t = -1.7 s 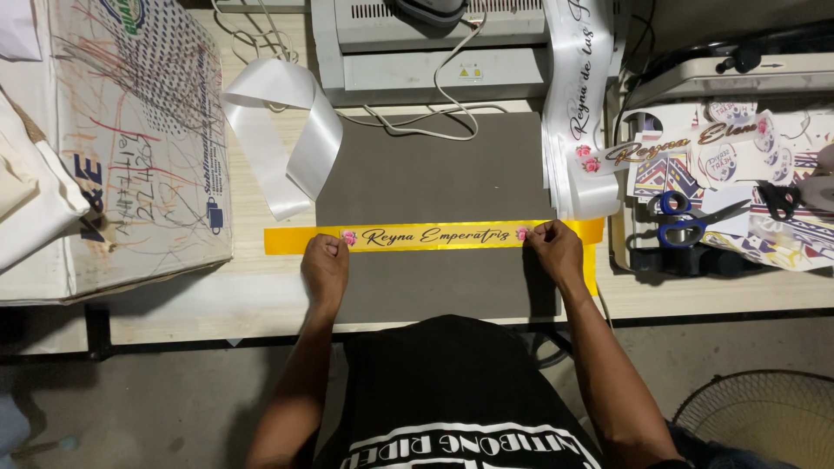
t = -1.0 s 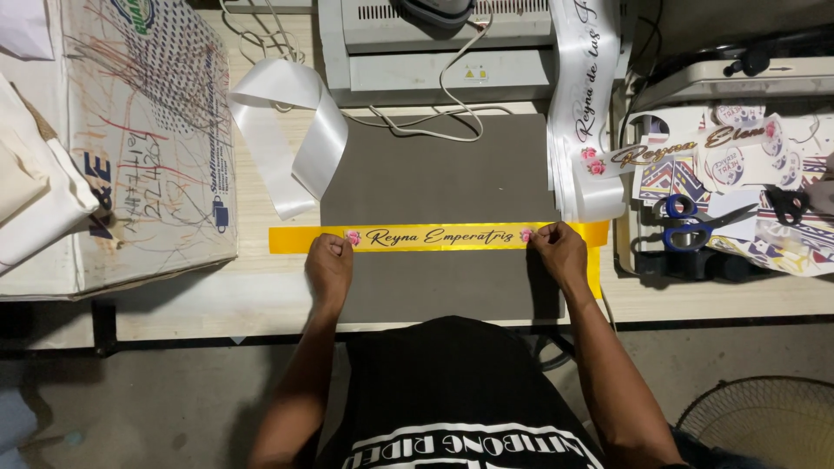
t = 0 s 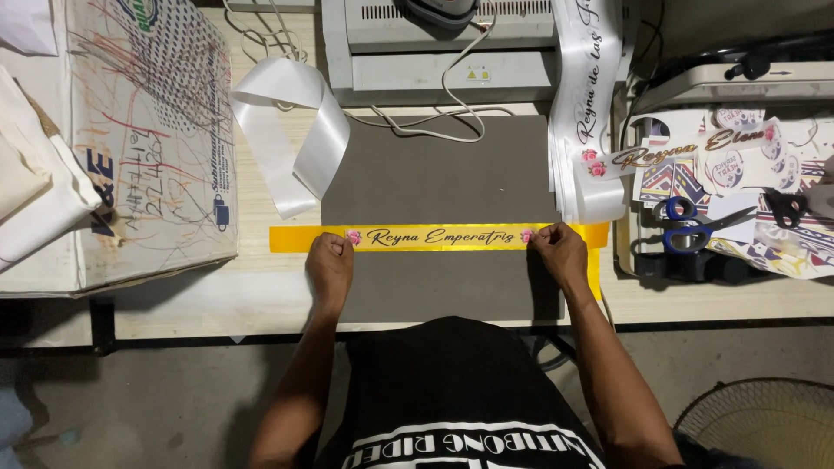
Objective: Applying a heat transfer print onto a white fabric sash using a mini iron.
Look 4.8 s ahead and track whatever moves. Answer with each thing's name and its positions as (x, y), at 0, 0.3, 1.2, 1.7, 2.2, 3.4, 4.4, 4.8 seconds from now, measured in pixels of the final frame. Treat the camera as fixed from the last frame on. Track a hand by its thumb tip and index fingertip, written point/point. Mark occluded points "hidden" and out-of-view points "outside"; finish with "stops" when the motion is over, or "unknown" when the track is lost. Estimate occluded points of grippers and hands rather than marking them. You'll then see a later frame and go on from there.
yellow satin ribbon: (438, 238) (438, 238) (438, 238) (431, 237) (428, 242) (462, 209) (219, 122) (239, 87)
clear "Reyna Emperatriz" transfer strip: (440, 237) (441, 237) (444, 263) (442, 271) stops
plain white satin sash: (294, 124) (294, 124) (294, 124) (294, 124) (294, 124) (294, 124) (277, 124) (330, 158)
left hand: (351, 242)/(344, 248) (351, 241)/(343, 248) (354, 260)/(344, 263) (424, 250)/(421, 229) (422, 256)/(421, 226) (470, 272)/(475, 251) (235, 121)/(198, 86) (266, 120)/(237, 83)
right hand: (532, 236)/(544, 238) (531, 237)/(544, 238) (538, 259)/(547, 262) (436, 243)/(437, 224) (442, 238)/(441, 234) (502, 173)/(503, 139) (302, 152)/(275, 131) (365, 195)/(374, 194)

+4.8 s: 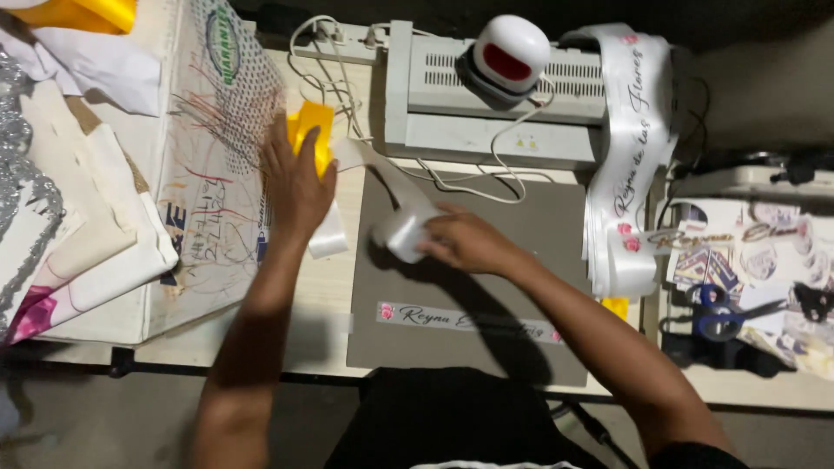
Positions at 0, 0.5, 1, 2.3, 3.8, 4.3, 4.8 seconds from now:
yellow satin ribbon: (313, 130) (343, 182) stops
plain white satin sash: (391, 208) (501, 301) (584, 314) (520, 292) (509, 289) (512, 287) (512, 283)
left hand: (333, 164)/(314, 129) (495, 287)/(487, 279) (463, 282)/(468, 268) (399, 251)/(404, 243) (408, 265)/(405, 262) (409, 263)/(404, 268) (404, 258)/(402, 265)
right hand: (422, 250)/(429, 248) (528, 314)/(524, 301) (766, 335)/(720, 333) (625, 329)/(655, 327) (630, 290)/(630, 279) (636, 286)/(636, 276) (639, 280)/(636, 275)

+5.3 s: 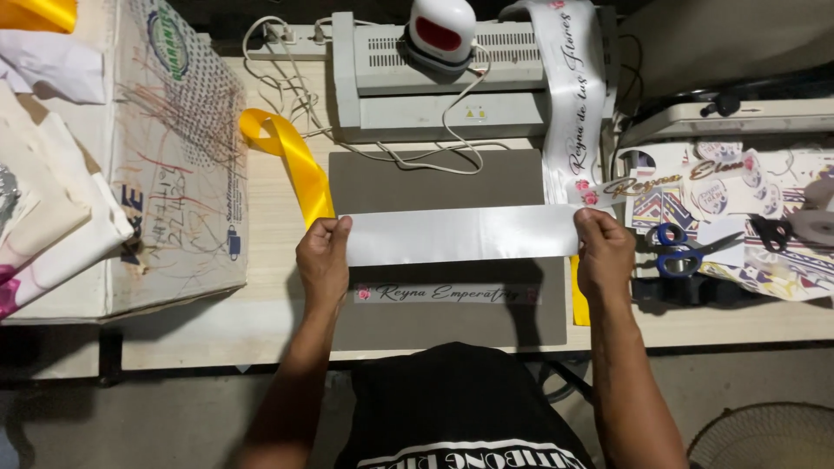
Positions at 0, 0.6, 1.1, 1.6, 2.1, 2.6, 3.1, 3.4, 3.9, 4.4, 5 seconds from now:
plain white satin sash: (461, 234) (462, 234) (468, 262) (468, 275) (460, 236) (503, 248) (470, 244) (457, 254) (451, 267) stops
left hand: (348, 220)/(351, 231) (357, 221)/(349, 222) (481, 250)/(482, 232) (472, 250)/(467, 249) (446, 229)/(442, 226) (466, 274)/(459, 233) (332, 262)/(333, 259) (295, 255)/(293, 246) (294, 260)/(282, 244) (292, 265)/(273, 251) (290, 268)/(273, 254)
right hand: (581, 214)/(576, 213) (574, 215)/(568, 211) (489, 250)/(485, 241) (480, 258)/(479, 251) (512, 255)/(488, 253) (541, 222)/(510, 211) (640, 214)/(638, 206) (611, 251)/(612, 247) (608, 263)/(607, 265) (606, 269)/(611, 269) (604, 269)/(615, 275)

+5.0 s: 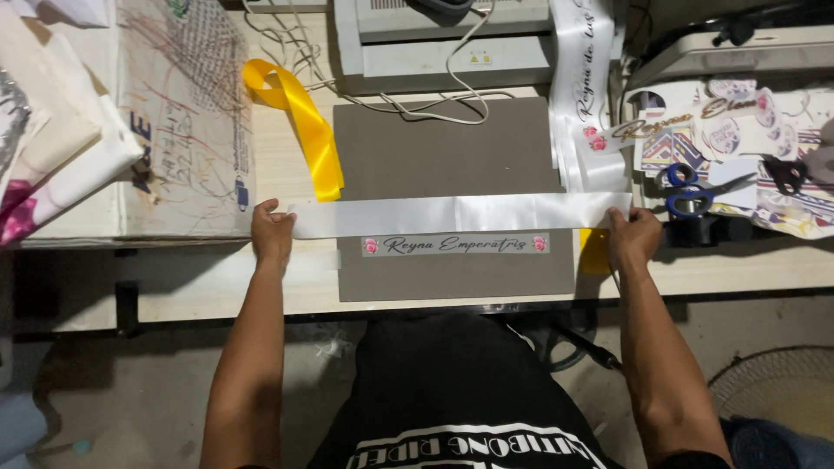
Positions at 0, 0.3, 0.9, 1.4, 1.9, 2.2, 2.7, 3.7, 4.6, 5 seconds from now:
clear "Reyna Emperatriz" transfer strip: (455, 244) (455, 244) (455, 244) (455, 244) (454, 242) (456, 243) (454, 242) (465, 222) (456, 216) (458, 216)
left hand: (295, 217)/(277, 204) (296, 217)/(280, 205) (295, 215)/(278, 204) (295, 213)/(277, 204) (373, 244)/(370, 232) (391, 267)/(386, 247) (390, 264)/(383, 241) (380, 231)/(376, 228) (376, 216)/(364, 209) (377, 217)/(359, 205)
right hand: (612, 208)/(623, 214) (615, 209)/(623, 214) (612, 209)/(622, 214) (604, 221)/(644, 204) (528, 243)/(545, 228) (526, 244)/(550, 234) (527, 243)/(548, 234) (557, 208)/(555, 209) (537, 208)/(548, 213) (539, 209)/(551, 212)

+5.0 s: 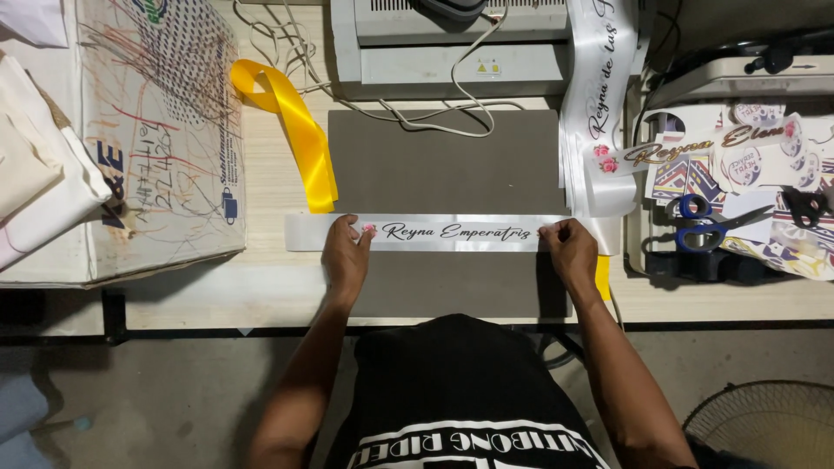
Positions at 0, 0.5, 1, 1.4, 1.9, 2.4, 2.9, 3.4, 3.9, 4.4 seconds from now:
left hand: (373, 232)/(354, 220) (390, 268)/(381, 240) (391, 272)/(380, 241) stops
right hand: (542, 230)/(554, 232) (543, 231)/(556, 233) (523, 264)/(537, 236) (520, 267)/(533, 238) (520, 268)/(534, 239) (521, 268)/(533, 240) (521, 269)/(530, 246) stops

